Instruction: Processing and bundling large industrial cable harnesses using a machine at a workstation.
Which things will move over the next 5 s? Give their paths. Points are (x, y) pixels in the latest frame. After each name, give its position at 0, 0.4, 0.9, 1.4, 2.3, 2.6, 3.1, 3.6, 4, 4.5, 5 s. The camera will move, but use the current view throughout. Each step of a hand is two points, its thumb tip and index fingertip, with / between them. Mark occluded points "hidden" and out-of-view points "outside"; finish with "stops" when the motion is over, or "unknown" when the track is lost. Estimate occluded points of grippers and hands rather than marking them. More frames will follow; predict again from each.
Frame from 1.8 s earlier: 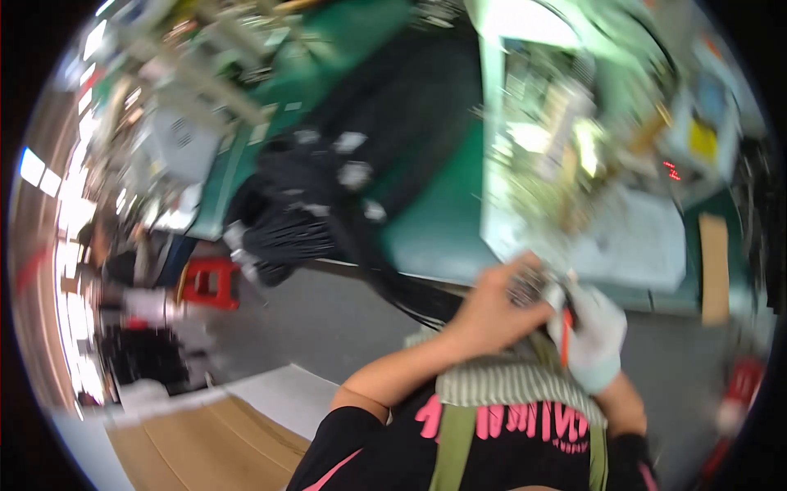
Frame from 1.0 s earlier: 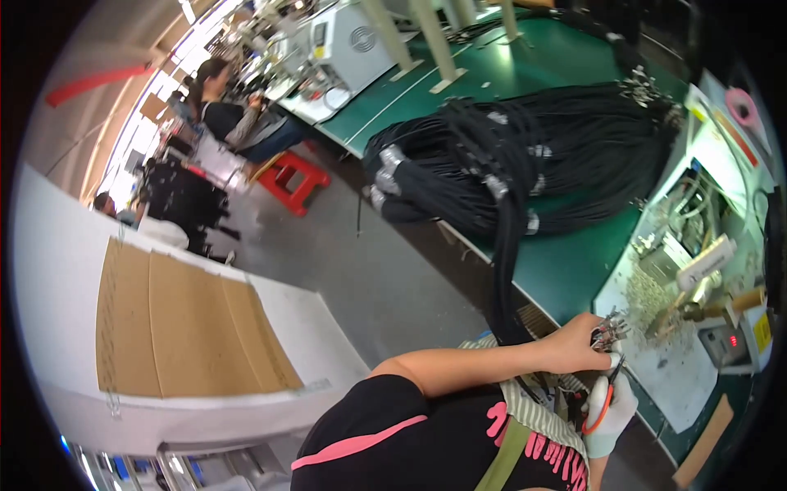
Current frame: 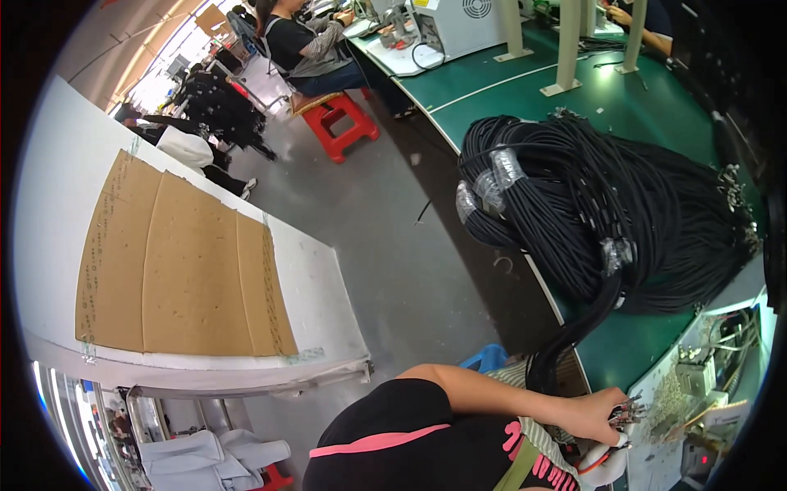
orange-handled scissors: (600, 459) (605, 457) (604, 461) (594, 465) (573, 480) (612, 490) (666, 437) (665, 434) (666, 434) (664, 435) (635, 480)
black cable bundle with metal connectors: (572, 334) (579, 336) (583, 339) (579, 337) (550, 349) (587, 348) (608, 425) (614, 427) (611, 424) (612, 431) (635, 418)
left hand: (613, 441)/(618, 429) (615, 433)/(617, 421) (616, 435)/(618, 423) (607, 441)/(616, 435) (595, 461)/(602, 453) (629, 412)/(628, 404) (658, 403)/(656, 404) (657, 403)/(662, 400) (656, 400)/(665, 390) (657, 408)/(660, 407) (620, 464)/(623, 459)
right hand: (610, 433)/(620, 432) (609, 416)/(620, 415) (607, 423)/(617, 423) (606, 443)/(613, 448) (582, 464)/(587, 464) (622, 472)/(619, 470) (671, 425)/(656, 437) (669, 422)/(656, 432) (669, 421)/(657, 432) (665, 426)/(656, 433) (639, 472)/(635, 468)

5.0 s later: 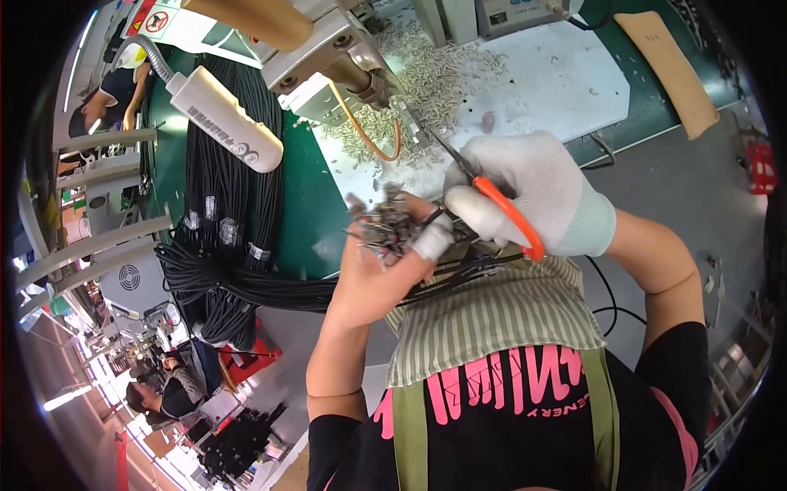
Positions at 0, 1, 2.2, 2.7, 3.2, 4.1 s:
orange-handled scissors: (489, 193) (499, 259) (546, 264) (516, 249) (509, 256) (495, 260)
black cable bundle with metal connectors: (301, 293) (323, 296) (319, 292) (314, 295) (319, 292) (320, 289)
left hand: (441, 234)/(439, 222) (454, 258)/(450, 242) (425, 209)/(406, 192) (423, 225)/(402, 210) (447, 225)/(421, 209) (452, 235)/(429, 214)
right hand: (457, 202)/(465, 193) (474, 255)/(474, 241) (515, 255)/(506, 221) (499, 233)/(504, 214) (507, 246)/(505, 213) (487, 258)/(484, 237)

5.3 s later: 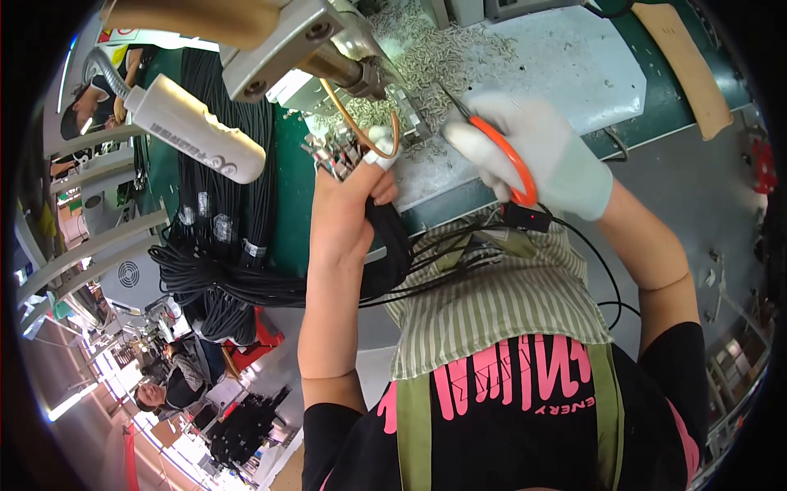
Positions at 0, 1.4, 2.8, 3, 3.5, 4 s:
orange-handled scissors: (492, 137) (446, 93) (537, 220) (544, 245) (492, 238) (495, 250)
black cable bundle with metal connectors: (374, 277) (358, 276) (306, 298) stops
left hand: (386, 149)/(379, 140) (385, 127)/(383, 120) (467, 253)/(472, 227) (475, 284)/(491, 261) (432, 221)/(410, 204) (442, 225)/(418, 210)
right hand: (454, 140)/(476, 158) (416, 114)/(446, 124) (498, 224)/(515, 241) (506, 248)/(518, 267) (482, 221)/(481, 195) (479, 248)/(485, 232)

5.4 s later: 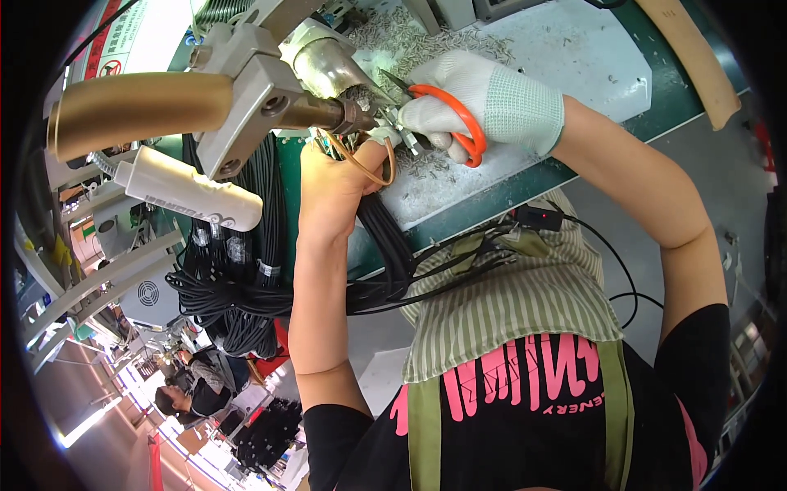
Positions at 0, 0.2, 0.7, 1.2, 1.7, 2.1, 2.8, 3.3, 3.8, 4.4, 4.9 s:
orange-handled scissors: (443, 102) (443, 100) (446, 103) (478, 125) (491, 210) (509, 239) (507, 247) (512, 271) (493, 261) (484, 131) (440, 102)
black cable bundle with metal connectors: (365, 295) (365, 292) (374, 293) (373, 299) (317, 320) (309, 312) (304, 326) (324, 324) (328, 317) (377, 299) (367, 286)
left hand: (384, 143)/(378, 145) (384, 145)/(377, 139) (390, 153)/(369, 125) (361, 161)/(371, 163) (448, 248)/(444, 231) (452, 256)/(449, 226) (455, 244)/(447, 217) (448, 235)/(422, 223) (448, 234)/(424, 223) (386, 157)/(383, 154) (386, 142)/(377, 141)
right hand: (404, 121)/(438, 138) (407, 121)/(436, 138) (416, 133)/(441, 140) (448, 139)/(467, 140) (467, 222)/(475, 213) (477, 236)/(484, 225) (484, 240)/(482, 227) (495, 274)/(497, 251) (475, 253)/(483, 243) (444, 138)/(476, 162) (414, 124)/(435, 139)

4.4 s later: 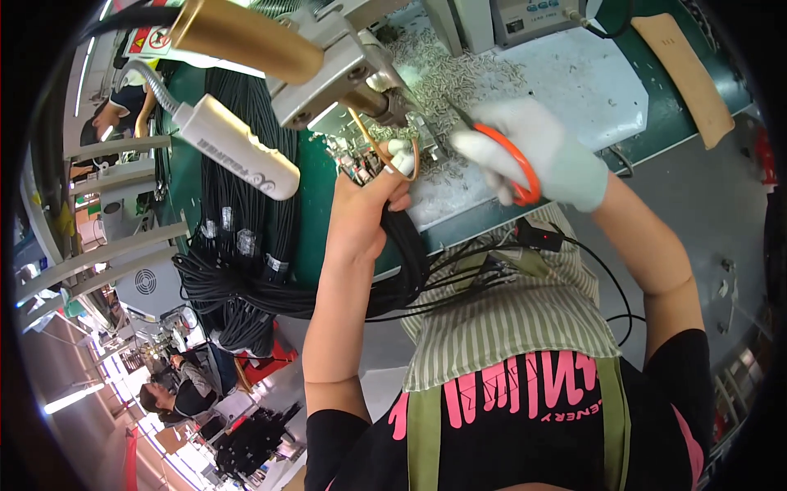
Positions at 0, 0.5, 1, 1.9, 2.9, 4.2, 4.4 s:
orange-handled scissors: (497, 140) (458, 112) (459, 124) (574, 201) (573, 241) (478, 254) (477, 254)
black cable bundle with metal connectors: (384, 296) (374, 282) (382, 285) (315, 308) (322, 300) (306, 317) (306, 317)
left hand: (404, 160)/(401, 157) (404, 147)/(396, 146) (400, 154)/(390, 140) (422, 215)/(428, 207) (502, 287)/(505, 265) (422, 246)/(415, 238) (424, 246)/(416, 238)
right hand: (460, 143)/(488, 169) (433, 129)/(451, 146) (434, 139)/(453, 154) (553, 198)/(552, 195) (540, 215)/(537, 226) (469, 237)/(457, 216) (482, 241)/(466, 221)

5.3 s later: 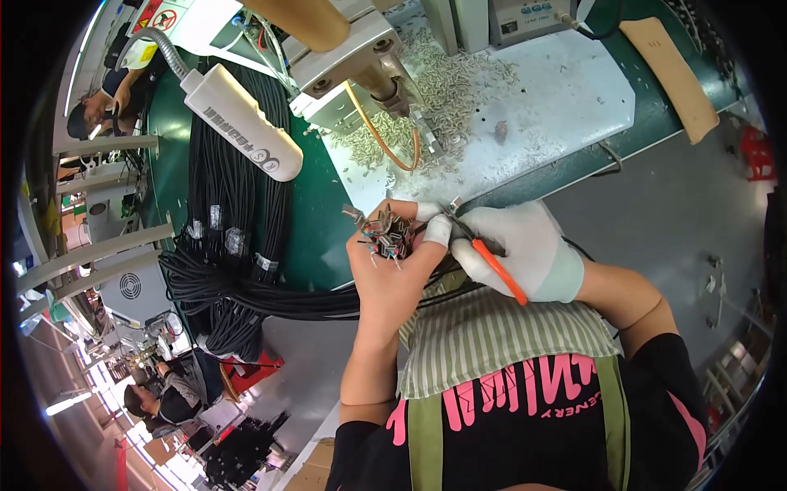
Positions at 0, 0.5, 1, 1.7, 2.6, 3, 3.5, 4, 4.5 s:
orange-handled scissors: (484, 252) (469, 116) (462, 115) (459, 116) (541, 235) (559, 238) (574, 273) (509, 257) (507, 255)
black cable bundle with metal connectors: (315, 303) (375, 291) (376, 282) (377, 283) (302, 315) (306, 319) (312, 312) (298, 323) (316, 314)
left hand: (439, 219)/(426, 212) (405, 147)/(401, 147) (401, 149)/(395, 148) (400, 161)/(394, 145) (487, 266)/(482, 216) (492, 289)/(506, 256) (503, 299)/(530, 292) (450, 241)/(432, 228) (454, 240)/(434, 229)
right hand: (464, 250)/(470, 240) (435, 122)/(459, 141) (431, 123)/(455, 149) (433, 133)/(460, 149) (504, 230)/(513, 224) (524, 225)/(534, 234) (538, 271)/(544, 277) (492, 226)/(479, 201) (491, 256)/(486, 241)

